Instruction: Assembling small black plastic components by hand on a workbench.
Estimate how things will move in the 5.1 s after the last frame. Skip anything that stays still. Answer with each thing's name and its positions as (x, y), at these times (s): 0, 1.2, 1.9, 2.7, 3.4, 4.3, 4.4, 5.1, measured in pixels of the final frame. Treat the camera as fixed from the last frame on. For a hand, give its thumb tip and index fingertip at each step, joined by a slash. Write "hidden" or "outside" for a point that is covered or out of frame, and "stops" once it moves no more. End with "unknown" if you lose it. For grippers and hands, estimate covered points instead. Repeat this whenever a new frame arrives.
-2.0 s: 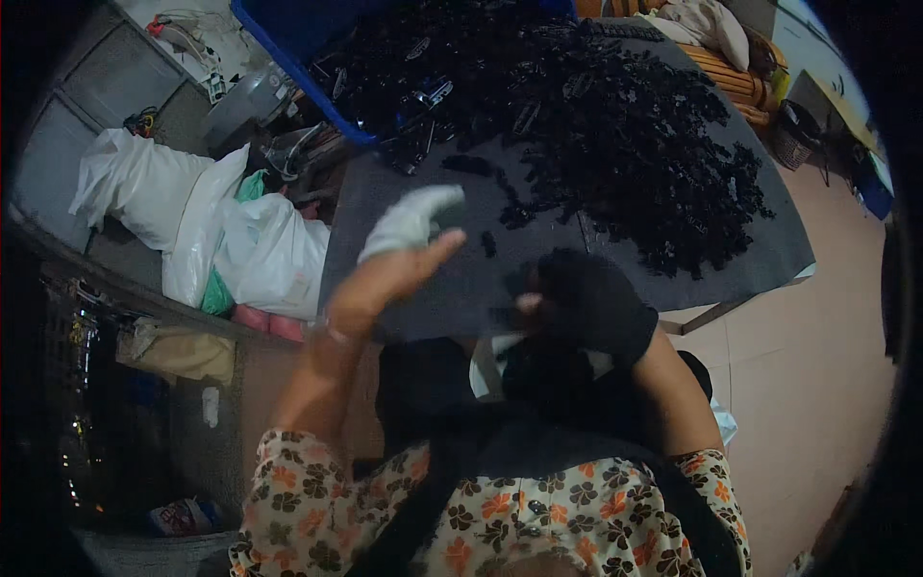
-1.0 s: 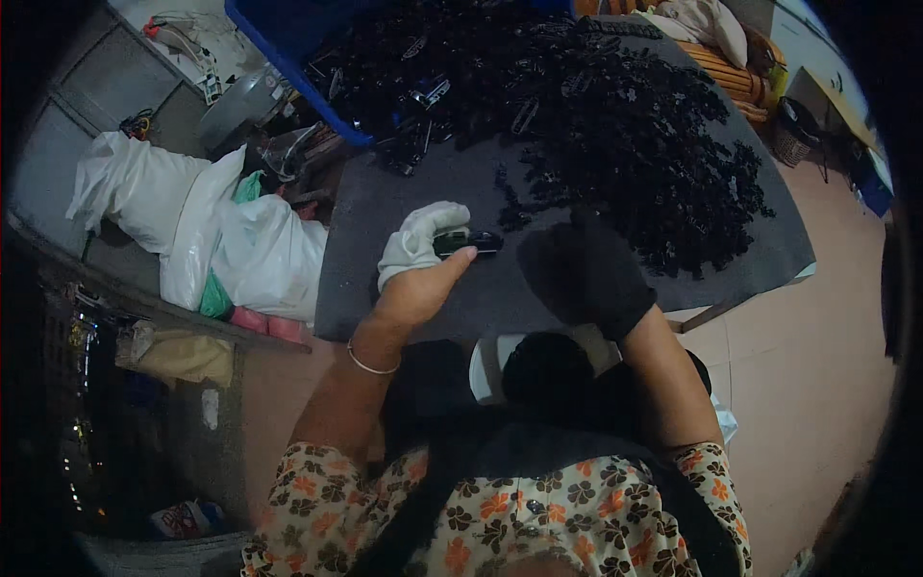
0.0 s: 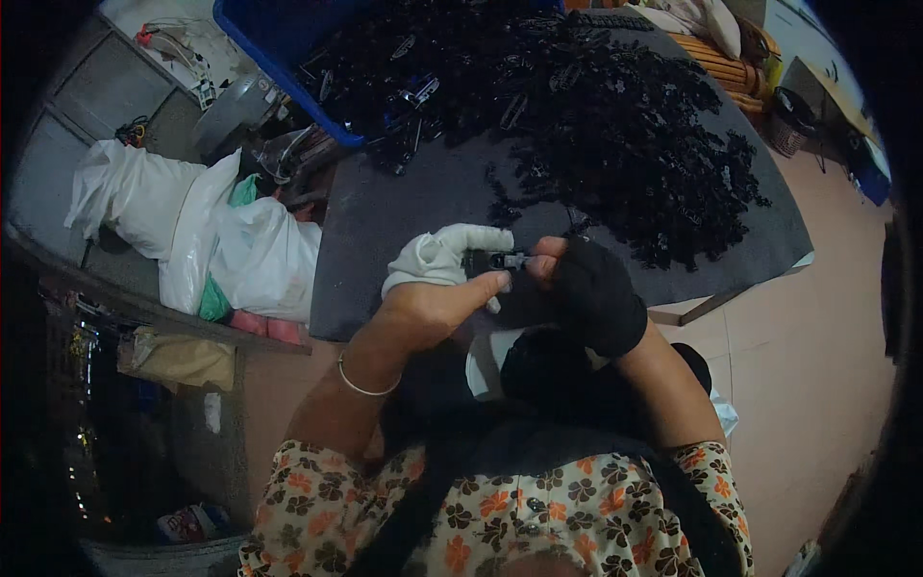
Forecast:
black plastic shell piece: (496, 263) (494, 292) hidden hidden hidden hidden hidden hidden
black plastic shell piece: hidden hidden hidden hidden (454, 305) (475, 343) (476, 345) hidden
left hand: (505, 279)/(503, 243) (492, 310)/(491, 287) (423, 167)/(416, 170) (408, 207)/(410, 197) (451, 333)/(453, 289) (481, 360)/(482, 322) (482, 358)/(484, 324) (452, 311)/(437, 266)
right hand: (537, 289)/(533, 261) (507, 307)/(508, 286) (491, 243)/(498, 238) (565, 197)/(560, 178) (503, 310)/(498, 295) (526, 356)/(519, 349) (526, 358)/(517, 350) (527, 340)/(540, 311)

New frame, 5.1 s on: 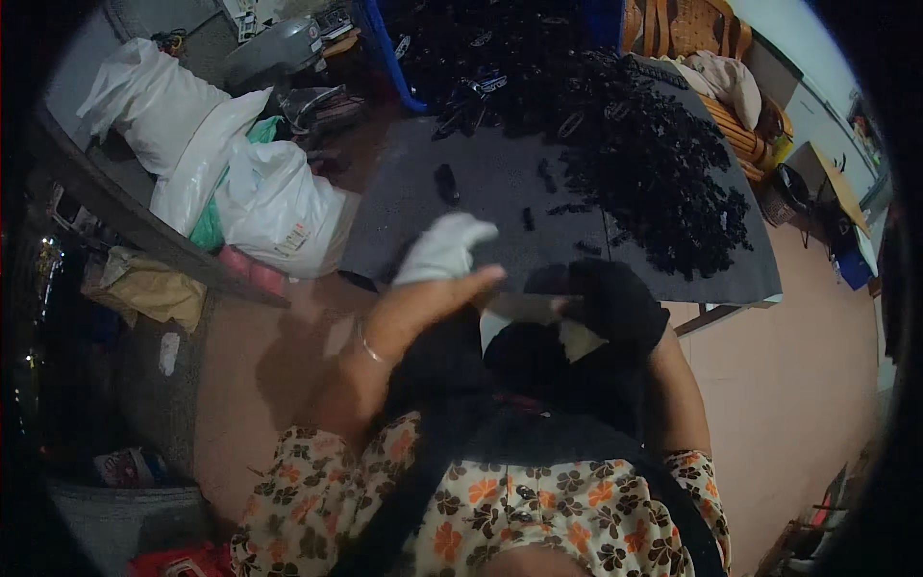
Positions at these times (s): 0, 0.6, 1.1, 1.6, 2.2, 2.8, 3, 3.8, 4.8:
black plastic shell piece: (447, 185) (469, 207) (494, 261) (503, 249) (533, 273) hidden hidden hidden hidden
small black plastic insert: (528, 219) (523, 239) (517, 257) hidden hidden hidden hidden hidden hidden
left hand: (493, 272)/(488, 229) (465, 219)/(463, 194) (491, 272)/(501, 243) (491, 271)/(497, 237) (517, 286)/(524, 265) (491, 252)/(478, 218) (493, 263)/(486, 236) (504, 264)/(491, 212) (506, 245)/(505, 219)
right hand: (554, 311)/(564, 291) (522, 240)/(525, 230) (522, 288)/(520, 272) (538, 265)/(544, 256) (530, 282)/(534, 266) (617, 169)/(628, 138) (633, 73)/(647, 72) (535, 122)/(550, 119) (597, 255)/(592, 241)

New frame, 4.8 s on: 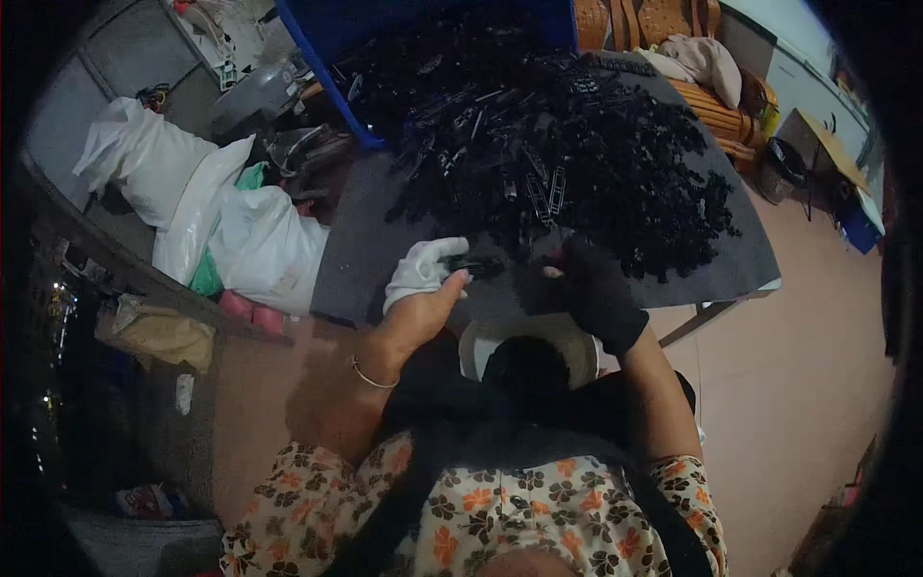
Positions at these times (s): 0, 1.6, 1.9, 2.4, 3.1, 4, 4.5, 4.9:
black plastic shell piece: (473, 267) (499, 316) hidden hidden hidden hidden hidden hidden
black plastic shell piece: hidden hidden hidden (490, 263) (499, 286) (498, 293) (507, 306) hidden
black plastic shell piece: hidden hidden hidden hidden hidden hidden (517, 240) (524, 222)
left hand: (463, 271)/(460, 244) (500, 323)/(495, 291) (477, 246)/(468, 217) (479, 254)/(486, 236) (502, 300)/(507, 269) (496, 307)/(497, 278) (501, 313)/(501, 290) (527, 245)/(520, 205)
right hand: (554, 269)/(548, 254) (520, 329)/(519, 306) (576, 270)/(579, 252) (533, 281)/(535, 260) (522, 308)/(527, 296) (511, 297)/(515, 293) (521, 330)/(523, 309) (613, 259)/(611, 234)

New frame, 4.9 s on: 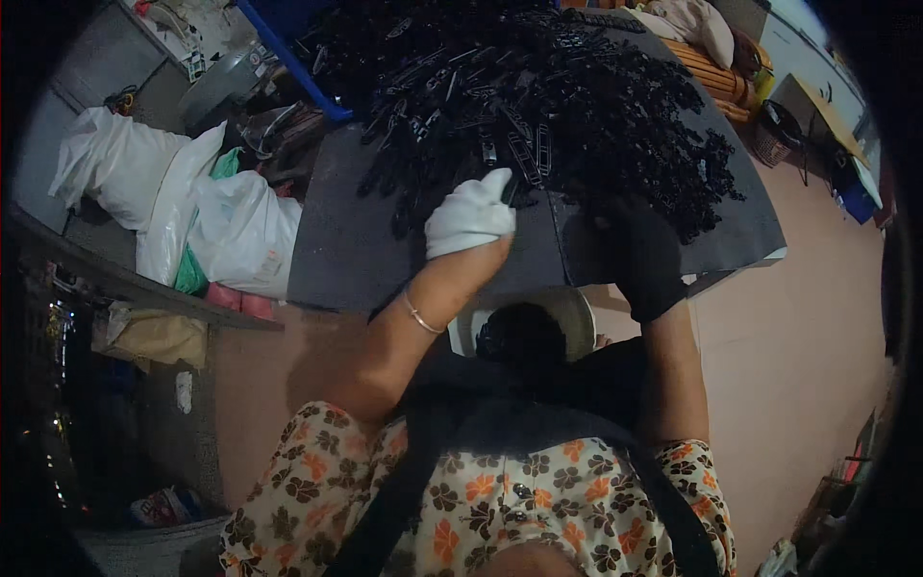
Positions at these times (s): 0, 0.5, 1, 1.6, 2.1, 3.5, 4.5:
black plastic shell piece: (509, 190) (490, 244) (488, 256) (489, 272) (485, 296) hidden hidden
left hand: (514, 215)/(503, 172) (478, 256)/(483, 221) (489, 270)/(491, 238) (486, 278)/(480, 253) (461, 295)/(475, 278) (444, 321)/(427, 281) (442, 211)/(439, 197)
right hand: (608, 226)/(605, 200) (544, 247)/(537, 233) (527, 260)/(527, 250) (509, 286)/(508, 252) (499, 301)/(504, 290) (588, 197)/(590, 167) (558, 238)/(559, 215)

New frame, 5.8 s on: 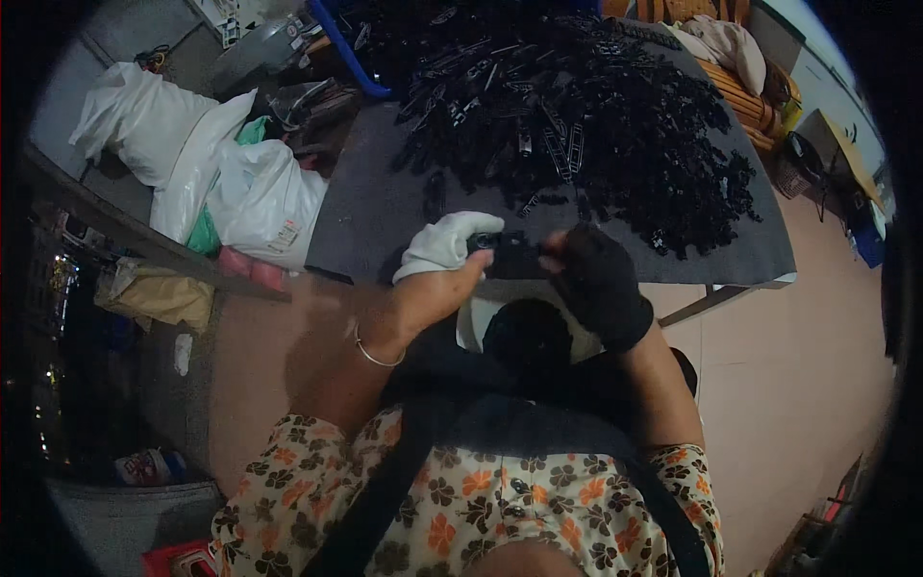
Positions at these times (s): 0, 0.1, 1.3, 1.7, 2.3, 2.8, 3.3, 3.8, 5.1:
black plastic shell piece: (499, 242) (506, 254) (508, 259) (517, 274) hidden hidden hidden hidden hidden
black plastic shell piece: (434, 195) (434, 195) (434, 195) (434, 195) (448, 202) (480, 239) (483, 246) (493, 267) hidden
left hand: (487, 251)/(490, 226) (494, 256)/(501, 229) (512, 283)/(508, 251) (514, 290)/(513, 266) (446, 215)/(440, 186) (476, 248)/(483, 220) (487, 257)/(491, 228) (486, 273)/(486, 253) (477, 191)/(482, 169)
right hand: (550, 267)/(548, 246) (537, 280)/(535, 262) (519, 270)/(527, 264) (530, 288)/(534, 264) (552, 216)/(552, 196) (529, 261)/(520, 243) (519, 275)/(508, 248) (503, 288)/(502, 253) (541, 229)/(538, 208)

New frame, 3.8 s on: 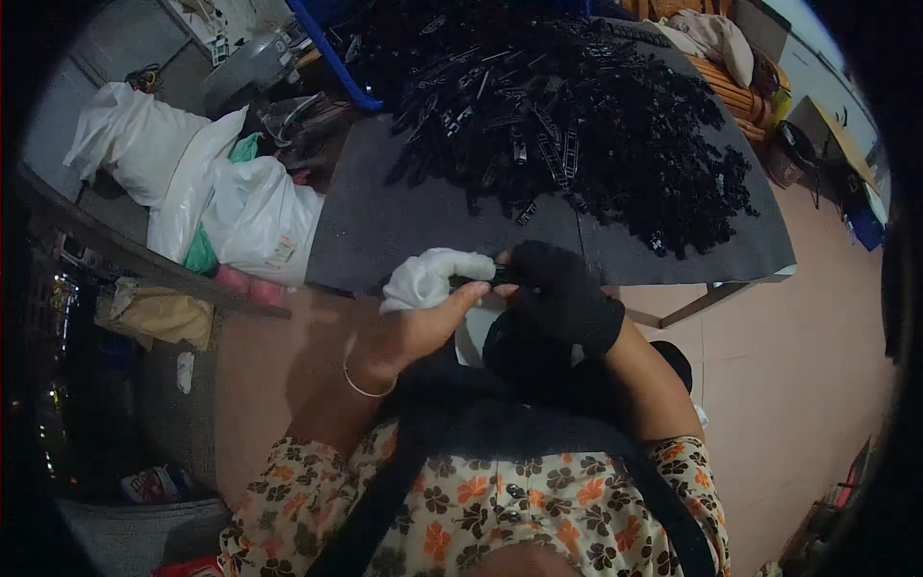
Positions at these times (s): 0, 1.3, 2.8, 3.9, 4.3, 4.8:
black plastic shell piece: hidden (482, 190) (495, 250) (487, 265) (503, 282) hidden
left hand: (483, 283)/(483, 263) (471, 201)/(476, 178) (492, 264)/(504, 233) (476, 284)/(477, 258) (488, 302)/(497, 272) (493, 183)/(493, 152)
right hand: (501, 297)/(499, 263) (537, 236)/(533, 216) (532, 262)/(529, 255) (507, 257)/(515, 231) (517, 302)/(521, 281) (589, 219)/(589, 200)

